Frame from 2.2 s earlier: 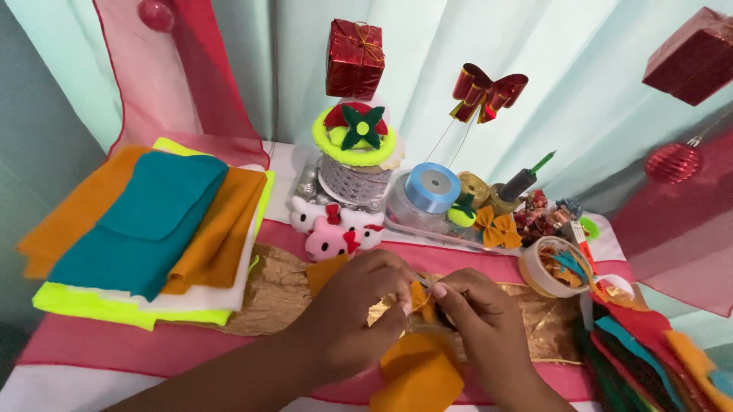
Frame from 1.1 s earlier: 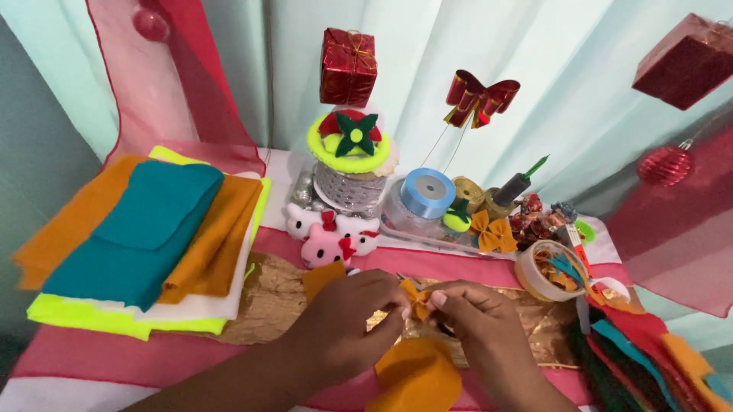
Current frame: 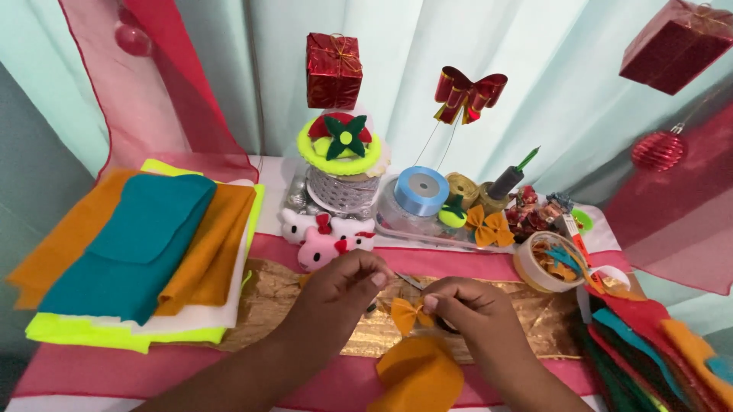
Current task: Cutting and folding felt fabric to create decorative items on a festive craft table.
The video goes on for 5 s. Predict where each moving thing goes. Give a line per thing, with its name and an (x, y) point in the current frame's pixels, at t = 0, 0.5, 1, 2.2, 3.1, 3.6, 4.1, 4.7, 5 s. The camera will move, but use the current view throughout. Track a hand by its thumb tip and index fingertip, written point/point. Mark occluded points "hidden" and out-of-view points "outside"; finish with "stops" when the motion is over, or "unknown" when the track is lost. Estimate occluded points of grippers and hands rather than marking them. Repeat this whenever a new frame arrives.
small orange felt bow: (412, 314) (419, 317) (417, 307) (401, 339) (405, 350) (405, 334) stops
left hand: (383, 276)/(389, 286) (400, 293)/(413, 292) (400, 298)/(394, 305) (402, 311)/(406, 318) (409, 325)/(417, 325) (405, 313)/(412, 312) (403, 307)/(411, 305) (404, 309)/(415, 306) (392, 302)/(400, 277)
right hand: (427, 296)/(430, 315) (432, 296)/(432, 314) (430, 292)/(432, 311) (420, 308)/(412, 310) (445, 292)/(427, 288) (420, 311)/(414, 313) (418, 322)/(406, 315) (407, 317)/(408, 301) (409, 312)/(409, 314)

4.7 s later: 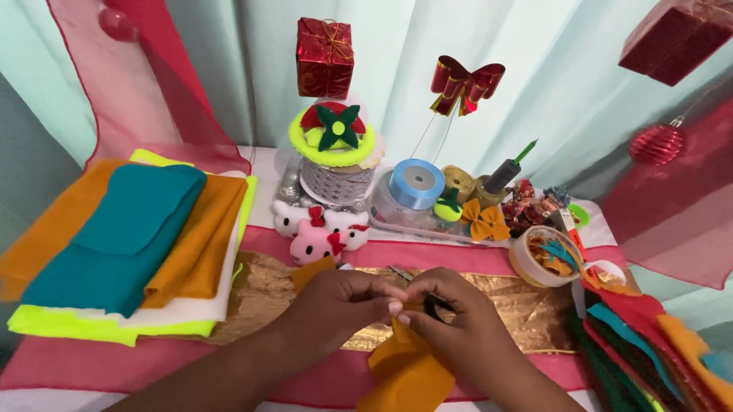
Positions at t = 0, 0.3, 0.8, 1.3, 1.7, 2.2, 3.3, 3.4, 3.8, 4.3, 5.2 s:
small orange felt bow: (402, 328) (402, 328) (409, 322) (413, 315) (413, 320) (415, 328) (406, 343) (406, 343) (413, 340) (408, 314) (422, 349)
left hand: (399, 306)/(411, 302) (388, 299)/(396, 273) (394, 295)/(408, 275) (415, 327)/(414, 312) (406, 328)/(411, 316) (402, 319)/(411, 317) (403, 315)/(404, 326) (404, 316)/(404, 328) (404, 315)/(403, 325) (388, 292)/(387, 305) (373, 281)/(374, 294)
right hand: (403, 313)/(404, 298) (405, 308)/(405, 311) (417, 300)/(414, 308) (429, 304)/(422, 302) (425, 312)/(421, 310) (431, 316)/(427, 311) (420, 321)/(411, 323) (418, 322)/(410, 322) (423, 319)/(421, 320) (433, 313)/(431, 310) (432, 315)/(430, 321)

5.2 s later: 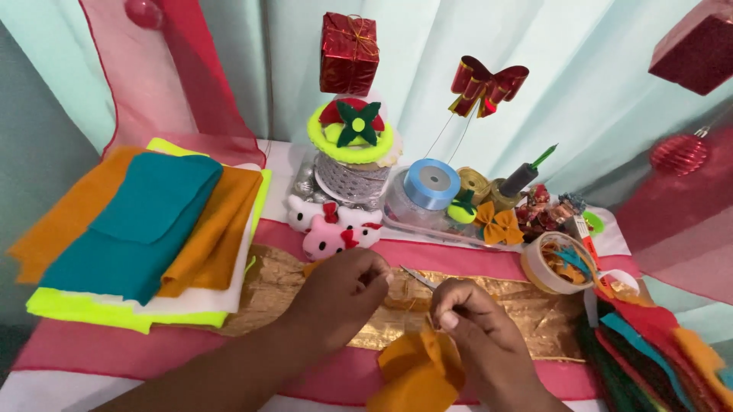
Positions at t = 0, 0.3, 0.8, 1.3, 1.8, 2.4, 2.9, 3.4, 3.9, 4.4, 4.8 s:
small orange felt bow: (433, 347) (436, 287) (406, 281) (396, 270) (381, 250) (383, 250) (382, 250) (387, 254) stops
black-handled scissors: (428, 285) (428, 285) (428, 285) (445, 286) (451, 289) (498, 286) (439, 286) stops
left hand: (384, 277)/(384, 290) (401, 276)/(414, 308) (404, 282)/(409, 290) (396, 278)/(392, 279) (383, 260)/(381, 257) (383, 261)/(381, 252) (385, 261)/(380, 253) (385, 264)/(384, 260) (386, 264)/(382, 261) (385, 263)/(385, 257) (384, 263)/(383, 253)
right hand: (445, 313)/(442, 319) (461, 281)/(456, 286) (437, 299)/(432, 283) (453, 306)/(446, 272) (458, 312)/(456, 278) (504, 305)/(496, 278) (456, 317)/(437, 273) (451, 315)/(436, 272) (453, 311)/(440, 271) stops

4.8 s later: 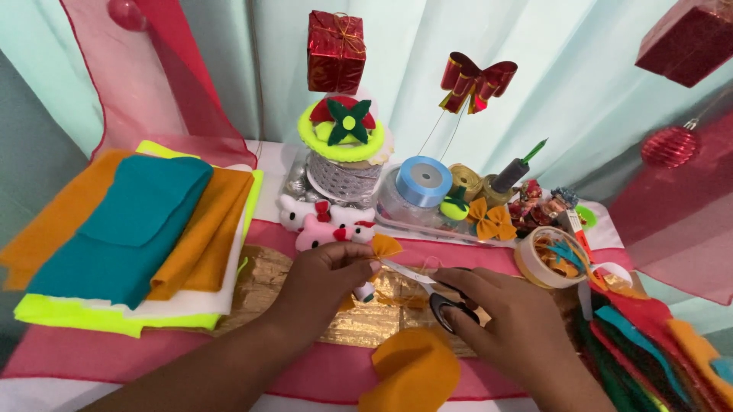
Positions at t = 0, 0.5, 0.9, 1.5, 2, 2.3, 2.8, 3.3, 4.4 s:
small orange felt bow: (381, 254) (383, 253) (385, 256) (386, 260) (377, 249) (391, 263) (398, 281) (427, 270) (414, 293)
black-handled scissors: (431, 286) (430, 286) (431, 287) (430, 289) (445, 284) (445, 289) (448, 295) stops
left hand: (377, 264)/(376, 254) (375, 263)/(378, 253) (375, 264)/(379, 254) (373, 264)/(379, 254) (372, 259)/(374, 246) (383, 271)/(385, 271) (391, 289)/(395, 262) (385, 287)/(395, 264) (397, 291)/(394, 298)
right hand: (447, 308)/(437, 272) (450, 312)/(437, 275) (450, 312)/(436, 274) (448, 314)/(436, 276) (453, 308)/(445, 273) (460, 312)/(446, 275) (429, 303)/(430, 268) (444, 291)/(443, 286) (442, 287)/(437, 290)

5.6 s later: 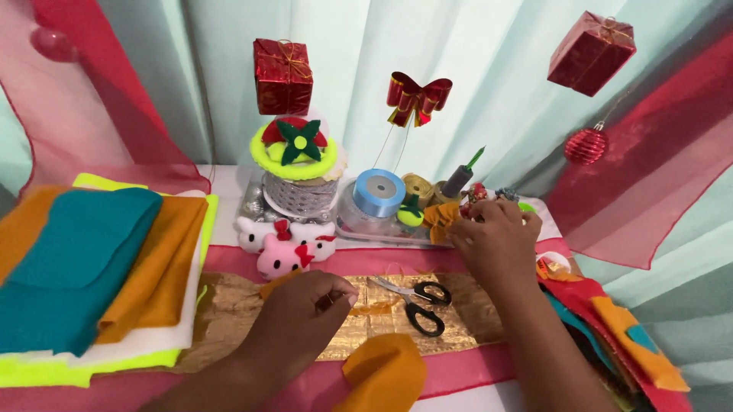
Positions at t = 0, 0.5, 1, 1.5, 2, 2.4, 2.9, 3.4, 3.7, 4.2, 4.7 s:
white thread spool: (329, 302) (329, 302) (329, 302) (329, 302) (332, 302) (334, 300) (334, 301) (335, 302) (336, 302) (338, 304) (343, 297)
short orange felt scrap: (370, 310) (370, 310) (370, 310) (370, 310) (359, 310) (461, 224) (415, 263) (398, 272) (474, 219) hidden hidden
long thin orange felt strip: hidden hidden hidden hidden hidden hidden hidden hidden hidden (527, 248) (500, 246)
left hand: (349, 296)/(356, 303) (340, 286)/(346, 297) (329, 275)/(338, 286) (299, 265)/(318, 261) (317, 316)/(344, 295) (322, 304)/(343, 295) (323, 304)/(341, 298) (322, 305)/(341, 298) (323, 304)/(343, 296) (323, 309)/(343, 302) (326, 306)/(346, 294)
right hand: (453, 236)/(454, 234) (478, 232)/(468, 223) (495, 224)/(476, 212) (416, 269)/(414, 265) (381, 308)/(366, 304) (472, 228)/(470, 225) (429, 264)/(418, 260) (405, 271)/(407, 269) (487, 228)/(481, 224) (550, 239)/(530, 224) (517, 265)/(487, 254)

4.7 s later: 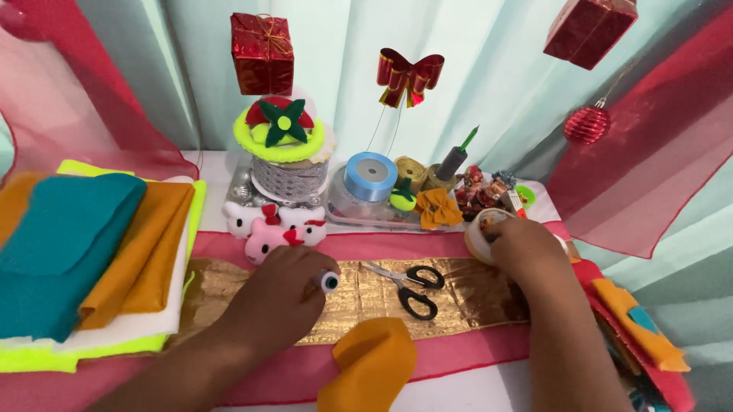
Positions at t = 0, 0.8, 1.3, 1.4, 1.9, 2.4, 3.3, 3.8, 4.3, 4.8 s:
white thread spool: (328, 280) (338, 299) (336, 307) (336, 307) (336, 307) (336, 307) (336, 307) (336, 307) (320, 306) (329, 296)
small orange felt rectangle: (297, 302) (297, 302) (285, 292) (286, 292) (273, 220) (275, 205) (297, 230) (302, 236) (311, 248) (312, 248)
left hand: (314, 291)/(335, 279) (351, 313)/(326, 312) (273, 260)/(244, 267) (282, 269)/(249, 279) (260, 223)/(245, 241) (264, 211)/(252, 226) (279, 236)/(265, 257) (286, 238)/(268, 259) (294, 246)/(286, 266) (295, 247)/(279, 268)
right hand: (511, 248)/(482, 238) (382, 271)/(378, 258) (352, 255)/(357, 270) (342, 246)/(352, 257) (339, 251)/(332, 259) (251, 305)/(247, 305) (339, 249)/(329, 246) (364, 268)/(356, 278) (338, 300)/(329, 299) (356, 279)/(350, 281)

